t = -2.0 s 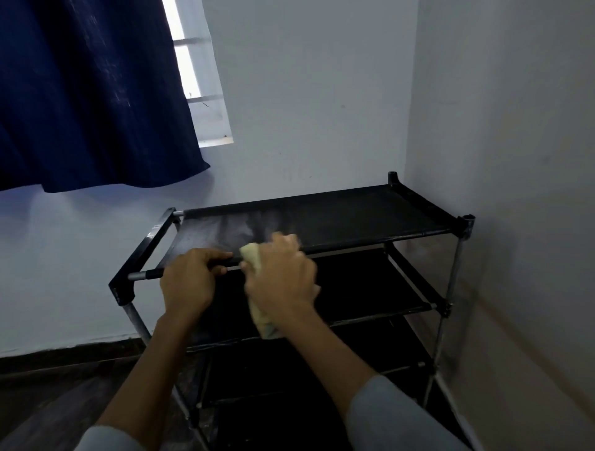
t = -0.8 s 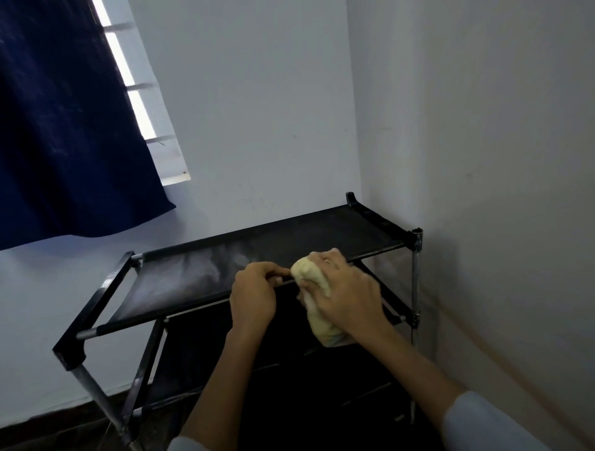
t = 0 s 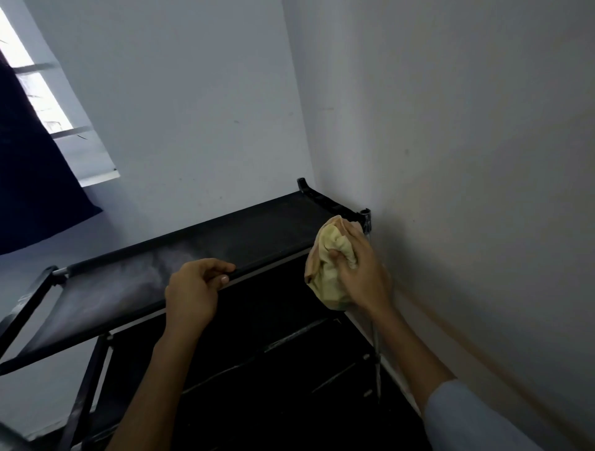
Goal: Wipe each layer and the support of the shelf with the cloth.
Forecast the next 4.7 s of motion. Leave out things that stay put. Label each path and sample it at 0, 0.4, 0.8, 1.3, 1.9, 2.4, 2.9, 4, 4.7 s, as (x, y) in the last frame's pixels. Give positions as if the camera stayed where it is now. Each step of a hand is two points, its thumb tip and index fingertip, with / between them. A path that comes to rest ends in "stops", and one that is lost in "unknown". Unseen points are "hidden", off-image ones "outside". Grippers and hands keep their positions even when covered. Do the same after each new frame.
yellow cleaning cloth: (329, 264) (311, 283) (274, 303) (297, 293) (311, 272) (325, 267) (234, 368) (155, 439) (217, 410)
left hand: (224, 277)/(233, 266) (222, 278)/(231, 268) (222, 279)/(230, 267) (223, 279)/(231, 268) (223, 276)/(232, 265) (223, 276)/(231, 265) (182, 331)/(199, 312) outside/(76, 441) outside/(53, 443)
right hand: (326, 246)/(337, 221) (308, 265)/(313, 237) (267, 280)/(273, 249) (281, 255)/(284, 236) (309, 234)/(315, 226) (328, 243)/(332, 219) (209, 337)/(212, 303) (142, 444)/(145, 402) (205, 394)/(206, 363)

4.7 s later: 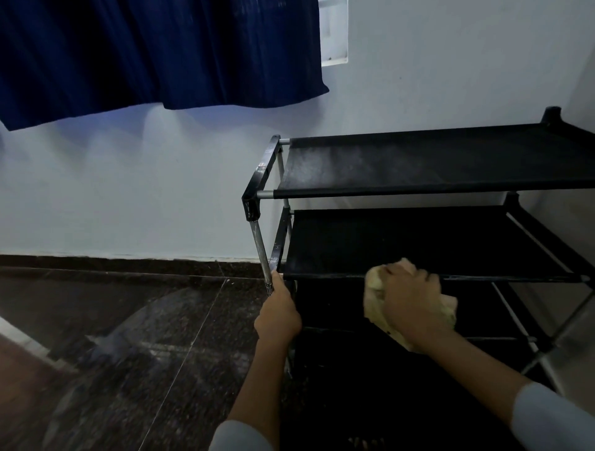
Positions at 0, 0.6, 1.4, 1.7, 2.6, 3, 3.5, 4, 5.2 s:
yellow cleaning cloth: (390, 305) (329, 303) (323, 291) (416, 290) (355, 290) (440, 294) (370, 285) (437, 297) (451, 304)
left hand: (292, 304)/(270, 265) (294, 316)/(278, 266) (294, 314)/(283, 267) (294, 300)/(285, 267) (287, 285)/(297, 269) (293, 288)/(300, 269) (303, 299)/(299, 269) (306, 301)/(299, 266) (299, 302)/(297, 268)
right hand: (384, 287)/(387, 263) (314, 288)/(312, 266) (306, 295)/(303, 275) (392, 295)/(386, 264) (354, 306)/(345, 298) (429, 310)/(422, 280) (364, 309)/(357, 279) (426, 304)/(423, 279) (444, 295)/(445, 276)

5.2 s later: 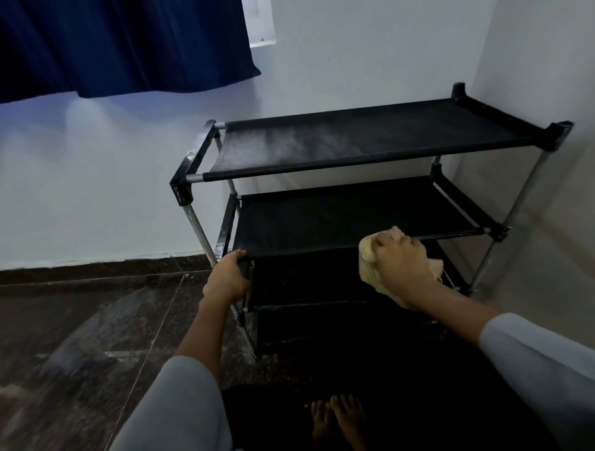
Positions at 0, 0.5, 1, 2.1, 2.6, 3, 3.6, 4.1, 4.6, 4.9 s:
yellow cleaning cloth: (383, 266) (306, 263) (390, 264) (431, 254) (311, 270) (397, 260) (365, 265) (432, 260) (423, 262) (425, 261)
left hand: (247, 283)/(244, 251) (293, 265)/(292, 243) (291, 266)/(293, 242) (292, 256)/(292, 245) (292, 253)/(294, 247) (294, 250)/(291, 247) (292, 252)/(290, 247) (292, 251)/(289, 248) (283, 255)/(283, 248) (344, 253)/(345, 241)
right hand: (377, 259)/(378, 242) (298, 271)/(294, 247) (392, 246)/(399, 226) (438, 232)/(471, 227) (296, 256)/(313, 235) (411, 235)/(421, 234) (362, 245)/(369, 236) (438, 241)/(454, 232) (437, 241)/(449, 237) (427, 232)/(445, 233)

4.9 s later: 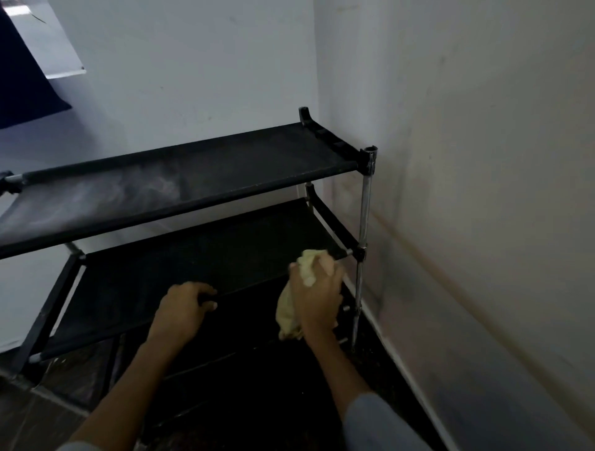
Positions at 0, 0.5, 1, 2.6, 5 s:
yellow cleaning cloth: (298, 292) (328, 295) (312, 297) (206, 372) hidden
left hand: (214, 303)/(216, 288) (212, 306)/(213, 292) (211, 306)/(213, 292) (111, 407)/(118, 381) unknown
right hand: (293, 262)/(313, 257) (333, 267)/(347, 246) (320, 272)/(324, 255) (194, 380)/(186, 374) unknown

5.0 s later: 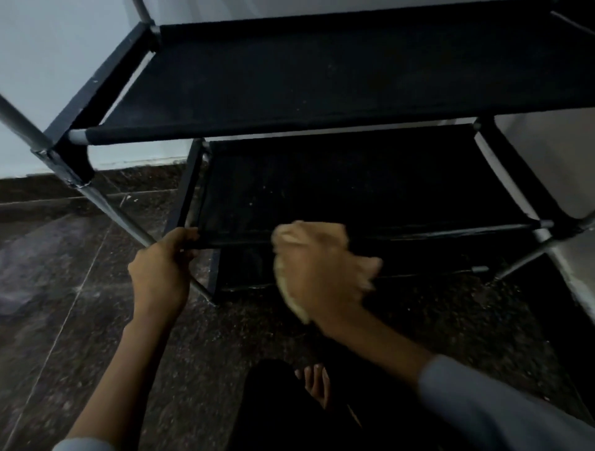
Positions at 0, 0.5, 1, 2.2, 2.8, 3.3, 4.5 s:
yellow cleaning cloth: hidden hidden (366, 269) (427, 259) (417, 273) (461, 265) (509, 252)

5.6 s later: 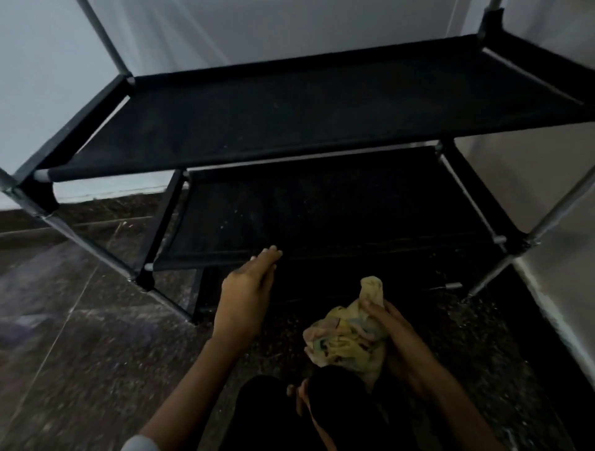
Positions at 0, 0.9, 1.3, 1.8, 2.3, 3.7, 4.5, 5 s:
yellow cleaning cloth: (349, 337) (259, 305) (302, 307) (252, 302) (296, 315) (266, 311) (317, 318) (266, 308)
left hand: (272, 268)/(280, 248) (209, 318)/(203, 300) (190, 330)/(203, 302) (216, 325)/(199, 299) (190, 327)/(195, 304) (194, 317)/(196, 306) (205, 319)/(212, 297) (207, 317)/(212, 314)
right hand: (361, 303)/(355, 296) (229, 338)/(221, 316) (263, 327)/(261, 307) (224, 324)/(204, 303) (251, 329)/(253, 315) (228, 311)/(232, 312) (295, 302)/(303, 303) (221, 314)/(226, 306)

